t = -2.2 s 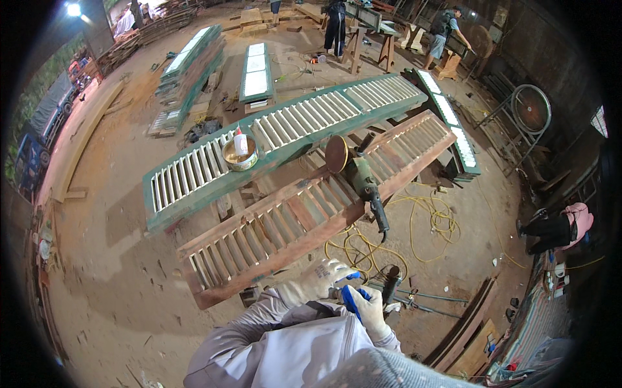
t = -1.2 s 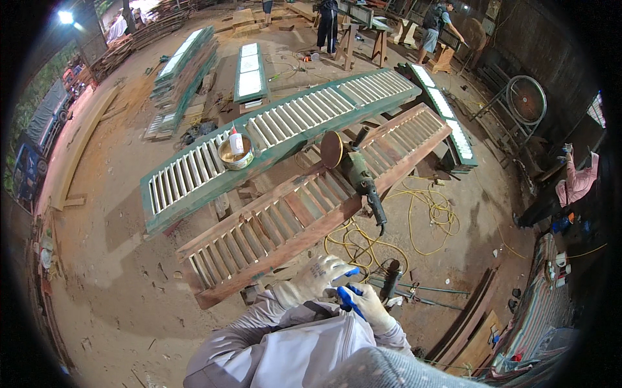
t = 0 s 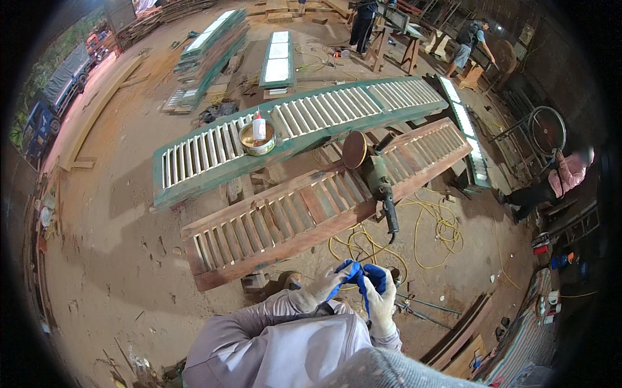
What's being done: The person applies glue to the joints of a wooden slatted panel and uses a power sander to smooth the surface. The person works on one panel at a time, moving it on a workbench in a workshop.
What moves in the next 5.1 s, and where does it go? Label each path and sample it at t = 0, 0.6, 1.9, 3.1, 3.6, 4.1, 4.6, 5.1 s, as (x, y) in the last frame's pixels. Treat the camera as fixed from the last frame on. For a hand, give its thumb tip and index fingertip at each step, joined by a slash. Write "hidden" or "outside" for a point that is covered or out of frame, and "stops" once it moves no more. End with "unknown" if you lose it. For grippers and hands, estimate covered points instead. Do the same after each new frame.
left hand: (352, 268)/(357, 267) (357, 279)/(361, 280) (291, 271)/(272, 250) (269, 277)/(272, 262) (264, 274)/(271, 260) (320, 260)/(310, 238) (326, 230)/(309, 215) (341, 239)/(321, 223)
right hand: (361, 279)/(366, 268) (357, 278)/(355, 272) (348, 284)/(352, 283) (331, 260)/(341, 261) (334, 281)/(344, 276) (381, 274)/(388, 272) (409, 260)/(414, 257) (392, 243)/(399, 234)

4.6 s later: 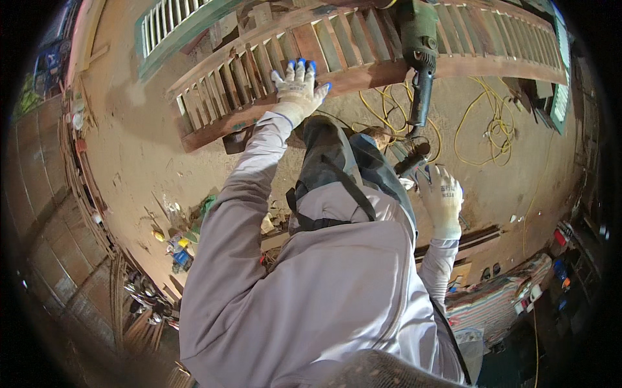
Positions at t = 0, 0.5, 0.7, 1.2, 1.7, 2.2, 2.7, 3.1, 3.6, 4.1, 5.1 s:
round open tin can: outside outside outside outside outside outside outside (329, 55) (339, 53) stops
white glue bottle with red nozzle: outside outside outside outside outside outside outside (344, 50) (344, 39) (405, 82) (526, 116)
left hand: (327, 87)/(309, 63) (347, 103)/(323, 75) (337, 94)/(319, 66) (391, 50)/(384, 16) (457, 3)/outside outside/(233, 6) (241, 1)/(235, 3) (311, 74)/(298, 69) (347, 58)/(326, 37) (385, 107)/(374, 77) (387, 43)/(379, 38)
right hand: (422, 175)/(432, 173) (409, 140)/(425, 130) (407, 114)/(436, 103) (401, 92)/(404, 95) (395, 91)/(396, 96) (405, 93)/(406, 99) (410, 99)/(426, 102) (443, 88)/(466, 70) (421, 91)/(435, 67) (388, 91)/(400, 78) (506, 118)/(508, 113)

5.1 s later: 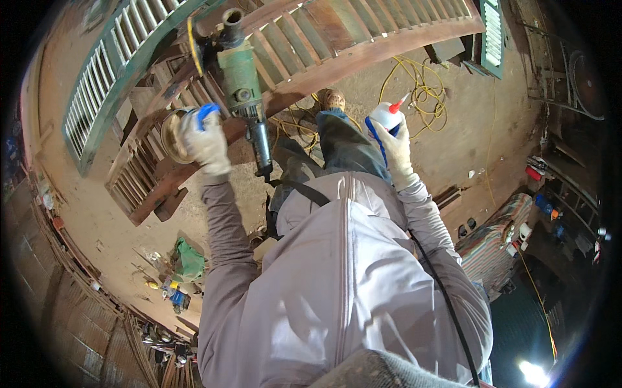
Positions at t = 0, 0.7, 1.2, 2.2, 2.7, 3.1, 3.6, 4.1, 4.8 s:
white glue bottle with red nozzle: (387, 116) (441, 105) (432, 92) (411, 83) (387, 72) (378, 67) (374, 66) (384, 66) (376, 67)
left hand: (216, 109)/(209, 107) (353, 80)/(333, 51) (362, 74)/(344, 43) (363, 91)/(343, 62) (338, 101)/(316, 73) (344, 102)/(314, 76) stops
right hand: (371, 121)/(381, 109) (420, 113)/(427, 105) (411, 100)/(419, 92) (393, 98)/(405, 81) (372, 88)/(386, 70) (364, 83)/(377, 69) (361, 82)/(373, 68) (372, 77)/(385, 64) (360, 80)/(373, 69)

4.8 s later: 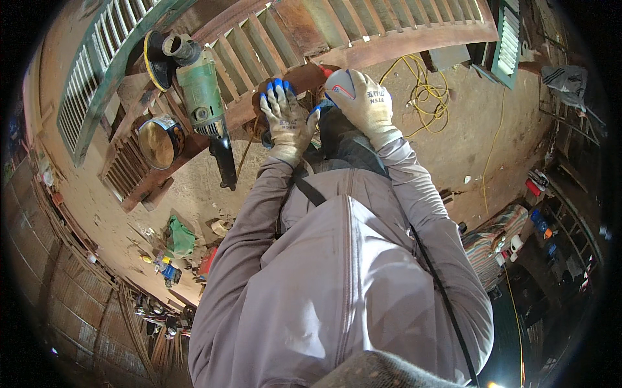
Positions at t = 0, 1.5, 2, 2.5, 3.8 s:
green power disc sander: (199, 92) (199, 92) (199, 92) (199, 92) (212, 79)
round open tin can: (160, 143) (160, 143) (160, 143) (160, 143) (94, 54)
white glue bottle with red nozzle: (339, 85) (313, 83) (162, 163) (129, 181) (81, 71)
right hand: (331, 92)/(350, 77) (292, 91)/(305, 62) (205, 131)/(209, 91) (171, 153)/(160, 123) (221, 146)/(243, 138)

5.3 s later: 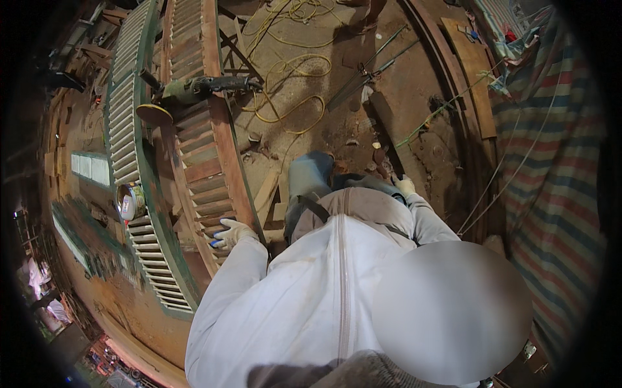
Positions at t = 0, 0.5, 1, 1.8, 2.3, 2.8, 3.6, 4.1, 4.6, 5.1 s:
right hand: (391, 175)/(399, 179) (395, 171)/(402, 175) (393, 168)/(401, 172) (395, 168)/(402, 170) (392, 164)/(400, 167) (390, 165)/(397, 168) stops

